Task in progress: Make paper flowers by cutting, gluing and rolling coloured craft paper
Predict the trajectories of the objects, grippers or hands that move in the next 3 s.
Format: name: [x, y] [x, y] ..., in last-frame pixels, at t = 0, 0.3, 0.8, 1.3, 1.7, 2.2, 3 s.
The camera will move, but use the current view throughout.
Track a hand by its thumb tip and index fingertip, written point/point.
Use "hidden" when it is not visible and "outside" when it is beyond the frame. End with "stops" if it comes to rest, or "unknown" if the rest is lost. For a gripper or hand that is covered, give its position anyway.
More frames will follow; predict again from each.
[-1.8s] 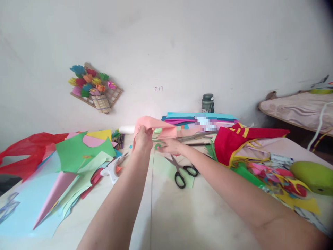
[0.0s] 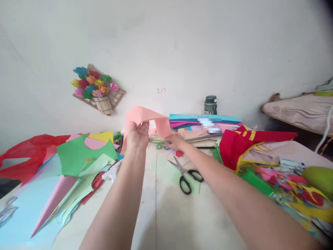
salmon-pink paper sheet: [145, 115] [148, 124] [151, 134] [166, 146] [166, 150] [167, 153] [171, 153]
left hand: [133, 122]/[135, 121] [142, 130]/[146, 128] [128, 153]/[126, 151] [148, 165]/[144, 162] [154, 170]/[148, 165] [145, 171]/[143, 170] [163, 176]/[158, 175]
right hand: [163, 145]/[165, 142] [169, 124]/[158, 133] [172, 122]/[172, 116] unknown

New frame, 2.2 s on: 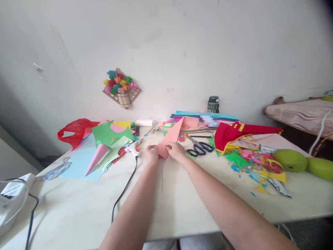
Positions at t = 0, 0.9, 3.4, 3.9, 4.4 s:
salmon-pink paper sheet: [172, 135] [175, 134] [165, 139] [162, 138] [169, 135]
left hand: [156, 146]/[155, 145] [169, 148]/[165, 146] [162, 140]/[161, 144] [159, 148]/[152, 154] [175, 143]/[167, 145]

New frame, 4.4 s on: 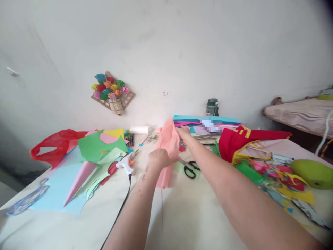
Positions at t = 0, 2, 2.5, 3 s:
salmon-pink paper sheet: [168, 144] [157, 147] [159, 147] [161, 148]
right hand: [177, 130]/[178, 130] [169, 172]/[167, 171] [164, 167]/[165, 172] [169, 170]/[163, 175]

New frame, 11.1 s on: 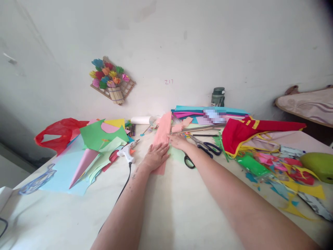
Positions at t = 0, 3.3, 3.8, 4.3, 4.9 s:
salmon-pink paper sheet: [163, 138] hidden [162, 138] [162, 137] [168, 132]

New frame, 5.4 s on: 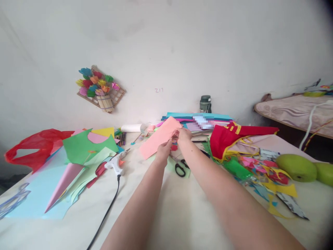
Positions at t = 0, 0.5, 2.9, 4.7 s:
left hand: [173, 139]/[175, 143] [173, 133]/[174, 134] [165, 136]/[164, 136] [163, 135]/[162, 135]

